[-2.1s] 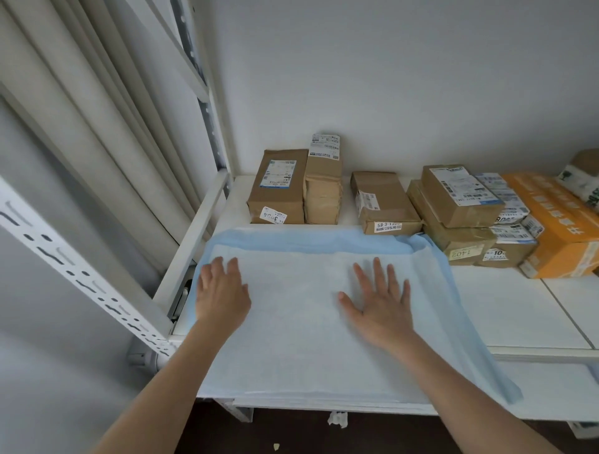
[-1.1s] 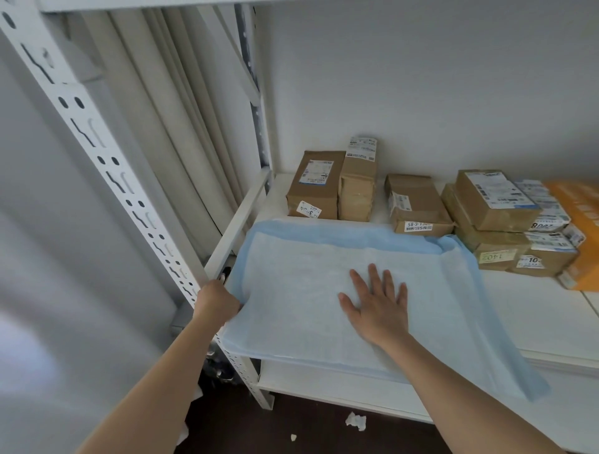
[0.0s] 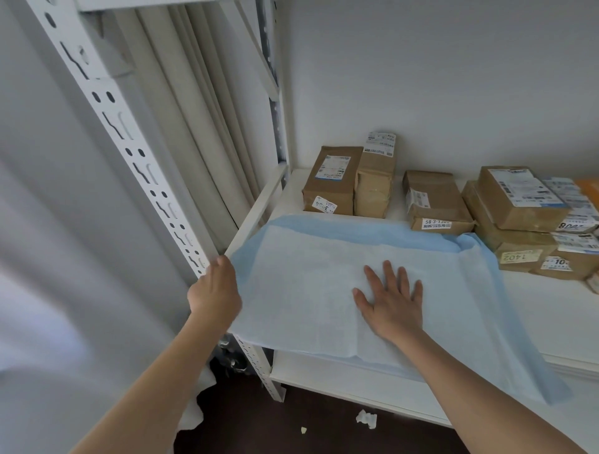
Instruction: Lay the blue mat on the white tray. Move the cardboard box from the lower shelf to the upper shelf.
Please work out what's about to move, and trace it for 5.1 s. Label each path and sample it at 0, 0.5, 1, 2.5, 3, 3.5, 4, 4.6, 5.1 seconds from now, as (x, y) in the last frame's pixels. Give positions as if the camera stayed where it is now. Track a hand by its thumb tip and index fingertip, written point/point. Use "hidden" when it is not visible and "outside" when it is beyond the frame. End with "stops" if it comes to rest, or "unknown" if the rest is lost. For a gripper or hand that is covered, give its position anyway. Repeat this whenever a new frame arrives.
blue and white mat: (367, 297) (360, 294) (359, 290) (358, 292) (355, 290) (353, 295) (351, 298) (366, 289) (366, 289)
left hand: (229, 294)/(226, 268) (318, 274)/(313, 252) (324, 267)/(317, 244) (345, 289)/(341, 262) (360, 350)/(357, 291) (356, 329)/(355, 291) (362, 302)/(353, 275) (461, 289)/(444, 271) (524, 254)/(501, 241)
right hand: (358, 288)/(369, 264) (396, 283)/(412, 262) (401, 277)/(418, 259) (394, 301)/(410, 277) (376, 327)/(404, 291) (394, 326)/(411, 301) (410, 324)/(420, 302) (501, 298)/(493, 280) (574, 258)/(560, 248)

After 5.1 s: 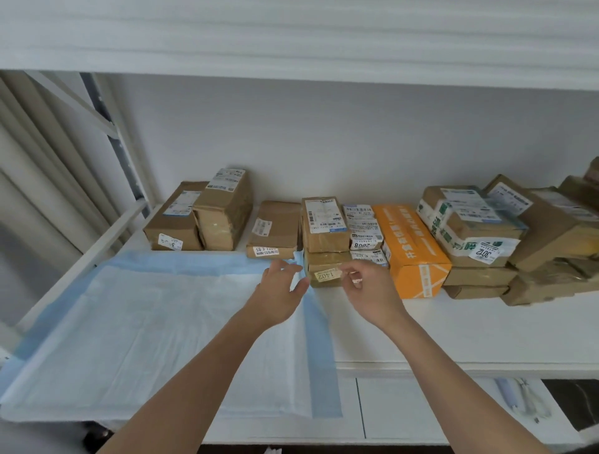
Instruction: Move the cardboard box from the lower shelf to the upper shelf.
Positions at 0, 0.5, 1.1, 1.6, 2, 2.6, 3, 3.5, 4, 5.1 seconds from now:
small cardboard box with shipping label: (325, 225) (325, 225) (324, 224) (311, 227) (261, 219) (224, 240) (237, 247) (241, 236) (254, 228) (288, 355)
taped cardboard box labeled 1402: (328, 266) (328, 266) (328, 266) (328, 266) (328, 266) (318, 240) (320, 241) (313, 230) (326, 225) (366, 379)
left hand: (308, 275)/(303, 265) (304, 224)/(302, 236) (308, 214)/(310, 234) (301, 221)/(302, 230) (245, 214)/(247, 220) (202, 238)/(205, 238) (214, 246)/(218, 234) (231, 226)/(224, 233) (232, 228)/(242, 237) (272, 393)/(293, 364)
right hand: (343, 275)/(338, 267) (346, 235)/(357, 224) (342, 217)/(342, 218) (333, 207)/(326, 228) (333, 221)/(332, 220) (306, 247)/(328, 237) (298, 258)/(327, 237) (314, 226)/(324, 226) (347, 222)/(332, 234) (378, 404)/(384, 356)

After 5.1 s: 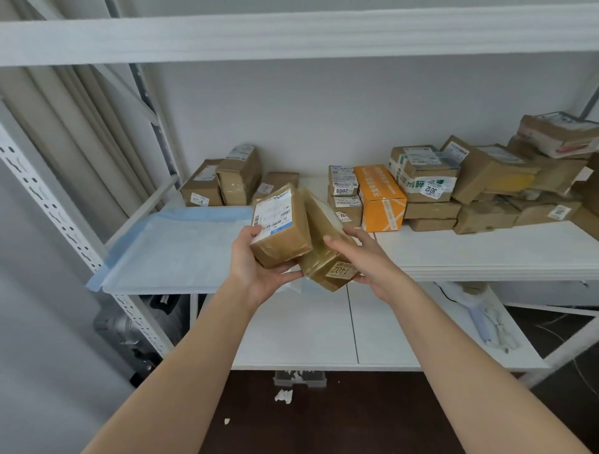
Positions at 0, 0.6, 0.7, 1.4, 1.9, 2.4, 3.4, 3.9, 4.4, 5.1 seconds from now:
small cardboard box with shipping label: (280, 226) (268, 215) (265, 205) (176, 66) outside outside outside stops
taped cardboard box labeled 1402: (328, 243) (319, 227) (321, 212) (276, 46) outside outside outside stops
left hand: (269, 230)/(282, 228) (251, 226)/(268, 217) (246, 224)/(263, 211) (139, 86)/(174, 89) outside outside outside (194, 117)/(191, 113) (218, 179)/(217, 173) (236, 215)/(234, 217)
right hand: (325, 233)/(338, 227) (346, 226)/(356, 207) (349, 222)/(360, 196) (320, 82)/(342, 40) outside outside outside (268, 106)/(260, 115) (272, 172)/(272, 167) (274, 193)/(290, 194)

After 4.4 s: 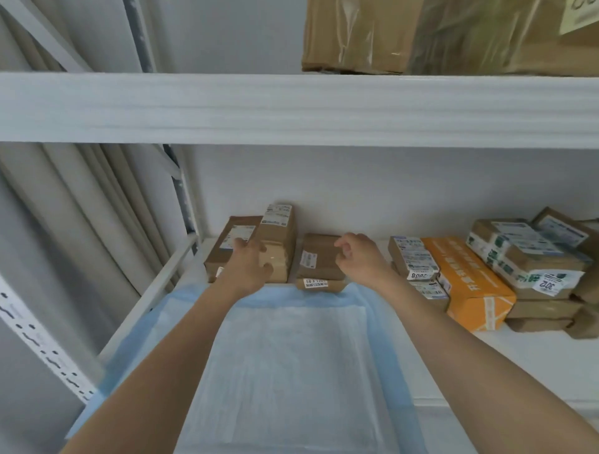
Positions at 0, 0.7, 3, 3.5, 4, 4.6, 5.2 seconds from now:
flat cardboard box labeled 58-3: (320, 263) (321, 261) hidden hidden (216, 264) (284, 309) (330, 342)
long light brown cardboard box: (278, 242) (278, 242) (274, 241) (278, 241) (300, 232) (364, 260) (437, 286)
left hand: (266, 265)/(264, 256) (282, 306)/(276, 305) unknown
right hand: (339, 258)/(335, 247) (325, 271)/(342, 270) (249, 250)/(259, 231) (264, 241)/(279, 229) (330, 233)/(324, 233) (420, 279)/(378, 294) (507, 325)/(450, 346)

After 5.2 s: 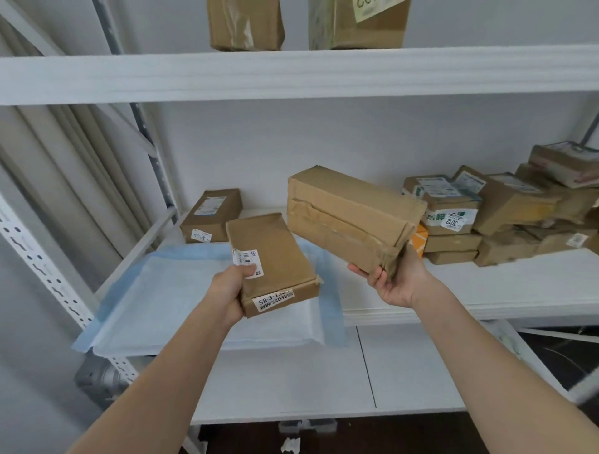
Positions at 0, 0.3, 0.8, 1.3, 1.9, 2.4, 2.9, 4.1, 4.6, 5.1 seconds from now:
flat cardboard box labeled 58-3: (271, 263) (274, 278) (299, 258) (445, 138) (498, 23) (436, 42) (416, 42) (435, 34) stops
long light brown cardboard box: (356, 220) (377, 224) (449, 191) outside (588, 21) (528, 23) (497, 27) (507, 12) stops
left hand: (256, 273)/(258, 265) (255, 293)/(256, 291) (244, 306)/(264, 287) (427, 172)/(388, 91) outside outside (446, 29)/(410, 4) (178, 170)/(184, 164) (161, 232)/(159, 223) (170, 218)/(160, 218)
right hand: (395, 238)/(356, 257) (415, 262)/(366, 273) (566, 289)/(481, 261) outside outside outside (589, 18)/outside (322, 157)/(321, 135) (261, 201)/(252, 194) (223, 223)/(220, 226)

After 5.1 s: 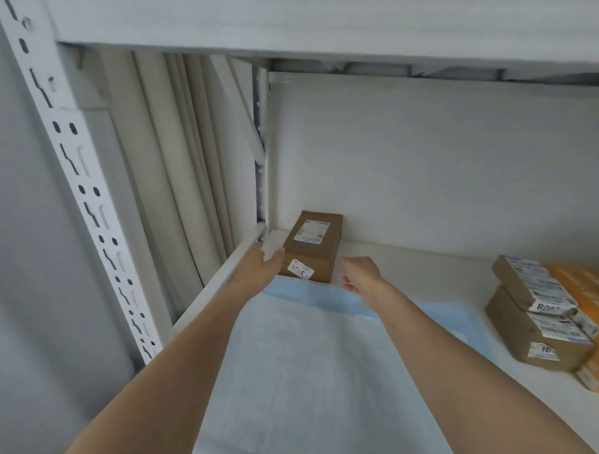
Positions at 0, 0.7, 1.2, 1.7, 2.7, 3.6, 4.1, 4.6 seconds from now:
dark brown cardboard box with blue-edged label: (312, 245) (309, 237) (354, 240) (400, 290) hidden hidden hidden outside
left hand: (283, 247)/(264, 242) (292, 218)/(298, 225) (333, 205)/(343, 208) (331, 241)/(304, 238) unknown
right hand: (342, 265)/(341, 269) (330, 229)/(332, 233) (390, 216)/(363, 242) (475, 296)/(439, 317) unknown

